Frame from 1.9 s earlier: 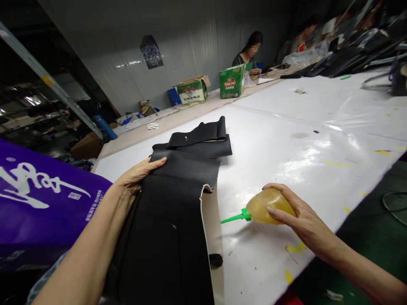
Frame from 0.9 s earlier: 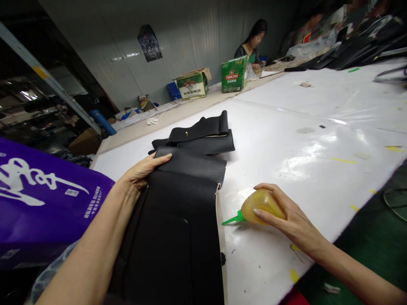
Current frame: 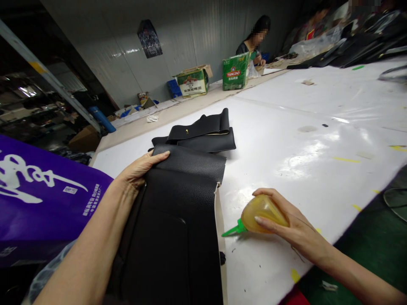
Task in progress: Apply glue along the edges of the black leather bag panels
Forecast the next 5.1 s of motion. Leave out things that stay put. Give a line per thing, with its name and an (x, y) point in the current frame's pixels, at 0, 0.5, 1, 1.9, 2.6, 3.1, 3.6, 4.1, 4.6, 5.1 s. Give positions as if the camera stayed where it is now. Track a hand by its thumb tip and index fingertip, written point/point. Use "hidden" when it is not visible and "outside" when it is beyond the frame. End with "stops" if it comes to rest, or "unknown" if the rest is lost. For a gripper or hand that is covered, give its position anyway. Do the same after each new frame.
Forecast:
glue squeeze bottle with green nozzle: (261, 215) (262, 222) (258, 208) (255, 197) (258, 208) (259, 213) (265, 228) (268, 224) (268, 230) (266, 242)
right hand: (255, 212)/(255, 196) (255, 219)/(253, 200) (254, 210)/(253, 192) (253, 198)/(253, 182) (254, 203)/(253, 188) (257, 212)/(255, 194) (263, 225)/(259, 204) (268, 225)/(264, 205) (268, 228)/(264, 208) (267, 240)/(263, 217)

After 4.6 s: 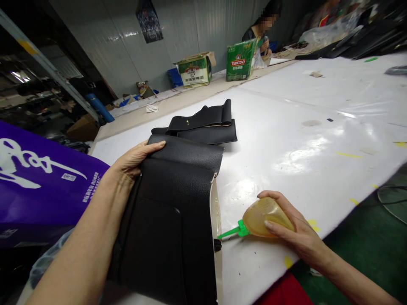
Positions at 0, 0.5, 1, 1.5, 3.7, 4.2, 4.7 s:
black leather bag panel: (168, 214) (167, 215) (169, 215) (168, 216) (182, 217) (158, 240) (170, 225)
glue squeeze bottle with green nozzle: (265, 219) (262, 230) (267, 235) (266, 226) hidden hidden hidden
left hand: (167, 146)/(168, 143) (167, 147)/(167, 143) (167, 147)/(168, 143) (167, 147)/(167, 144) (151, 186)/(157, 179) (125, 194)/(138, 176) (148, 186)/(154, 170)
right hand: (265, 217)/(262, 198) (263, 228)/(261, 206) (266, 230)/(263, 209) (268, 226)/(265, 206) unknown

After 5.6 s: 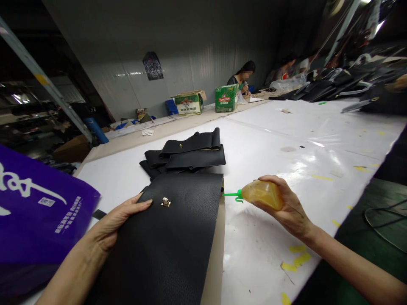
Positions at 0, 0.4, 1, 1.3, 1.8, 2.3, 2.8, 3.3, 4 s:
black leather bag panel: (164, 241) (169, 238) stops
glue squeeze bottle with green nozzle: (261, 195) (258, 189) (258, 186) (256, 187) (256, 191) (258, 191) (256, 187) (260, 186) (258, 195)
left hand: (155, 206)/(160, 194) (161, 206)/(164, 196) (163, 206)/(165, 195) (164, 205)/(165, 194) (163, 206)/(164, 196) stops
right hand: (256, 200)/(261, 181) (253, 195)/(259, 177) (253, 189)/(257, 174) (252, 188)/(254, 174) (253, 191)/(255, 179) (254, 190)/(257, 179) (251, 188)/(256, 176) (254, 186)/(259, 173) (254, 193)/(256, 180)

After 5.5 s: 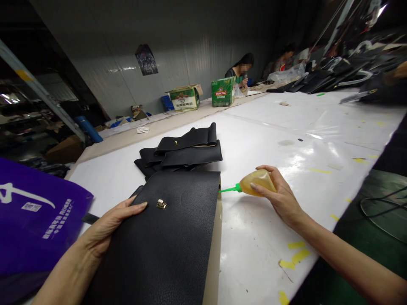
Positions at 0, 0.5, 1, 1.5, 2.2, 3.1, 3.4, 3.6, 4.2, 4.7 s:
black leather bag panel: (161, 241) (161, 239) (159, 241) (158, 245) (154, 258) (154, 251) (153, 253) (154, 252) (154, 256) (152, 262)
glue squeeze bottle with green nozzle: hidden (256, 184) (254, 191) (258, 202) (260, 217) (258, 207) (261, 218) (262, 217) (263, 241) (265, 246)
left hand: (150, 208)/(154, 194) (151, 208)/(154, 193) (150, 208)/(154, 193) (148, 210)/(152, 193) (141, 213)/(148, 196) (140, 213)/(147, 196) (141, 213)/(148, 198) (140, 213)/(147, 198) (139, 214)/(147, 197) (137, 217)/(145, 199)

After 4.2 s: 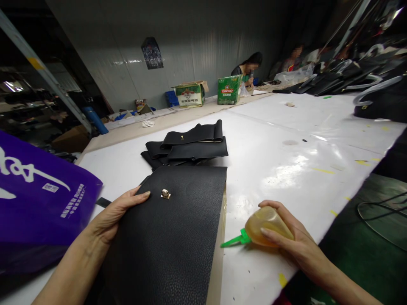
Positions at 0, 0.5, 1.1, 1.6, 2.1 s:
black leather bag panel: (167, 236) (165, 241) (162, 245) stops
glue squeeze bottle with green nozzle: (267, 228) (269, 233) (267, 239) (270, 260) (271, 241)
right hand: (264, 220)/(264, 203) (264, 231)/(265, 212) (264, 238)/(265, 217) (265, 249)/(264, 224) (267, 251)/(269, 225)

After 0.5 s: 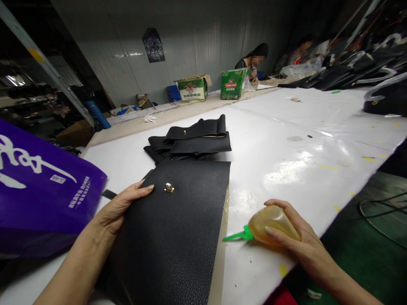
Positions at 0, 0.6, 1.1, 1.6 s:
glue squeeze bottle with green nozzle: (272, 226) (270, 232) (273, 252) (274, 233)
right hand: (268, 224)/(268, 206) (267, 231)/(268, 211) (268, 241)/(267, 218) (270, 243)/(272, 218)

